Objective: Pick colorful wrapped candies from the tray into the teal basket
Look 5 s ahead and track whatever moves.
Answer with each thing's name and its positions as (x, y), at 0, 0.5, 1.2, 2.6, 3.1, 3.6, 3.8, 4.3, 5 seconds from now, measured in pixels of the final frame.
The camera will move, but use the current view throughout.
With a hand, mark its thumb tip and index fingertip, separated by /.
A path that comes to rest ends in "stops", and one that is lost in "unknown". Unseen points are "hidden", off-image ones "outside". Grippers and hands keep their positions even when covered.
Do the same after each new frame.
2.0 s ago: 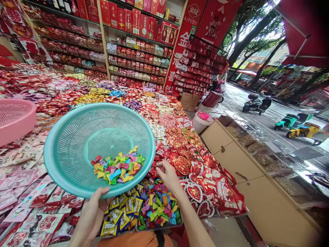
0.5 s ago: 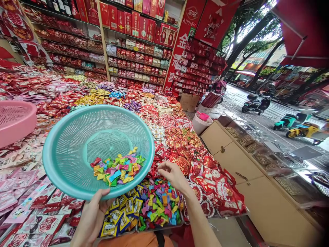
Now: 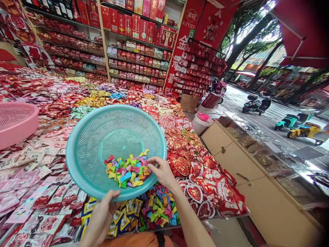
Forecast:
teal plastic basket: (117, 151) (95, 148) (92, 151) (108, 150) (103, 149) (105, 150) (104, 150) (108, 152) (118, 151)
left hand: (119, 189)/(118, 189) (107, 186)/(105, 180) (105, 194)/(102, 183) (114, 187)/(112, 187) (113, 187)/(108, 186) (113, 193)/(108, 184) (113, 194)/(108, 187) (116, 191)/(112, 188) (120, 186)/(118, 186)
right hand: (149, 165)/(146, 163) (155, 172)/(151, 170) (149, 188)/(145, 188) (159, 188)/(158, 188) (147, 210)/(151, 196) (148, 204)/(151, 196) (151, 198)/(148, 196) (155, 183)/(153, 186) (148, 169)/(148, 162)

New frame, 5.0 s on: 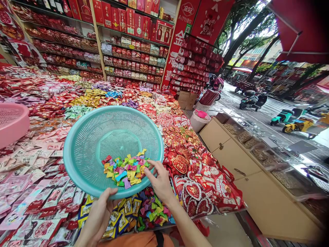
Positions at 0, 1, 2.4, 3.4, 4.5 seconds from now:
teal plastic basket: (114, 151) (109, 152) (103, 152) (106, 153) (107, 154)
left hand: (117, 187)/(115, 187) (115, 189)/(112, 188) (111, 189)/(107, 189) (113, 192)/(109, 191) (114, 190)/(110, 191)
right hand: (146, 169)/(145, 162) (154, 200)/(157, 198) (155, 198)/(152, 196) (156, 184)/(157, 189) (157, 200)/(156, 201)

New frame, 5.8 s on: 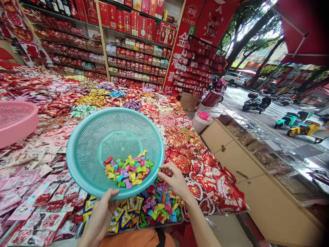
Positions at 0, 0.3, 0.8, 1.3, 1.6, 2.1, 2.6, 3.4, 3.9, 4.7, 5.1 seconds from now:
teal plastic basket: (116, 152) (120, 153) (109, 151) (107, 151) (107, 151) (108, 151) (111, 151) (126, 150) (103, 147) (101, 148) (113, 150)
green wrapped candy: hidden hidden hidden hidden hidden hidden (156, 171) (144, 157) hidden hidden hidden
orange wrapped candy: hidden hidden hidden hidden hidden hidden hidden hidden hidden (165, 196) (163, 173)
left hand: (118, 188)/(117, 189) (121, 189)/(120, 189) (116, 188)/(111, 189) (115, 191)/(109, 186) (114, 194)/(110, 187) (115, 194)/(110, 189) (116, 187)/(114, 187) (123, 184)/(121, 186) (109, 182)/(108, 182) (109, 183)/(106, 183) (116, 186)/(114, 185)
right hand: (158, 173)/(159, 169) (155, 165)/(156, 161) (158, 195)/(158, 190) (154, 220)/(154, 208) (158, 212)/(156, 208) (160, 201)/(159, 204) (159, 171)/(159, 174) (146, 158)/(145, 160) (166, 179)/(165, 181) (165, 190)/(168, 196) (165, 167)/(167, 174)

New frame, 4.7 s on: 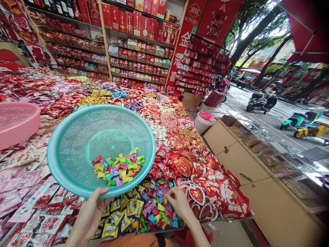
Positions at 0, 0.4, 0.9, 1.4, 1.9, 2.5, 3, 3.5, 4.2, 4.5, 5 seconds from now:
teal plastic basket: (101, 150) (113, 152) (128, 155) (115, 152) (103, 150) (109, 150) (125, 155) (126, 155) (105, 151) stops
orange wrapped candy: (166, 200) (164, 176) (133, 172) hidden hidden hidden hidden hidden hidden hidden hidden
left hand: (109, 186)/(106, 186) (116, 189)/(113, 188) (125, 192)/(123, 195) (117, 189)/(114, 190) (112, 189)/(107, 189) (115, 188)/(110, 187) (124, 192)/(122, 192) (125, 193)/(122, 194) (113, 190)/(109, 187) (113, 190)/(109, 190) (113, 196)/(107, 191)
right hand: (166, 194)/(169, 200) (166, 171)/(168, 178) (135, 168)/(136, 174) (168, 175)/(166, 175) (172, 198)/(176, 207) (175, 190)/(178, 199) (152, 174)/(154, 182) (144, 173)/(144, 177) (170, 193)/(166, 193) (169, 192)/(167, 195) (171, 190)/(171, 196)

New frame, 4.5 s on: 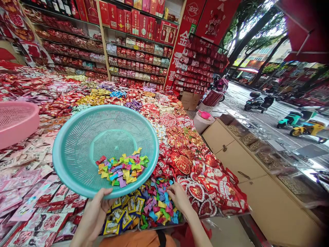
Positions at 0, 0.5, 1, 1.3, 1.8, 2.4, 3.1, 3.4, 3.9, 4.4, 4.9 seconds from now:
teal plastic basket: (106, 151) (107, 151) (119, 154) (124, 155) (112, 150) (112, 152) (117, 152) (133, 156) (123, 153) (112, 151) (116, 152)
pink wrapped candy: hidden hidden hidden hidden hidden hidden (168, 176) (145, 165) hidden hidden hidden
left hand: (114, 188)/(110, 188) (115, 194)/(108, 189) (121, 190)/(119, 190) (124, 191)/(122, 191) (118, 188)/(114, 188) (118, 191)/(112, 187) (119, 188)/(118, 188) (128, 193)/(127, 193) (122, 191)/(122, 190) (118, 190)/(113, 188) (120, 189)/(116, 189)
right hand: (169, 190)/(167, 192) (171, 188)/(171, 194) (146, 169)/(147, 176) (136, 171)/(135, 174) (174, 193)/(170, 193) (174, 203)/(168, 205) (173, 176)/(169, 178) (150, 165)/(145, 166) (168, 171)/(164, 165) (169, 207)/(165, 204) (169, 208)/(164, 209)

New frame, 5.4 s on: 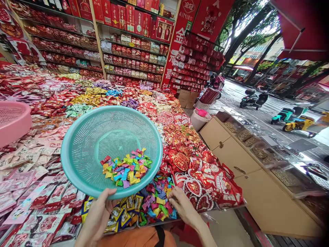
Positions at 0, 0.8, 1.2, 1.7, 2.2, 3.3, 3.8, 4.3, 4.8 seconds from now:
teal plastic basket: (112, 152) (112, 152) (112, 152) (119, 153) (120, 152) (108, 148) (107, 148) (106, 150) (120, 154)
red wrapped candy: hidden hidden hidden (159, 166) (151, 165) hidden hidden hidden hidden
yellow wrapped candy: hidden hidden hidden hidden hidden (160, 201) (160, 201) (161, 199) (158, 171)
left hand: (117, 188)/(113, 189) (118, 188)/(115, 189) (117, 188)/(114, 188) (120, 190)/(119, 190) (122, 189)/(119, 189) (116, 190)/(110, 186) (116, 189)/(110, 187) (115, 191)/(109, 187) (121, 190)/(120, 190)
right hand: (171, 198)/(169, 201) (169, 203)/(166, 203) (171, 200)/(170, 203) (162, 162)/(161, 165) (154, 164)/(152, 165) (165, 205)/(163, 201) (163, 204)/(163, 200) (164, 203)/(164, 201) (159, 176)/(162, 176)

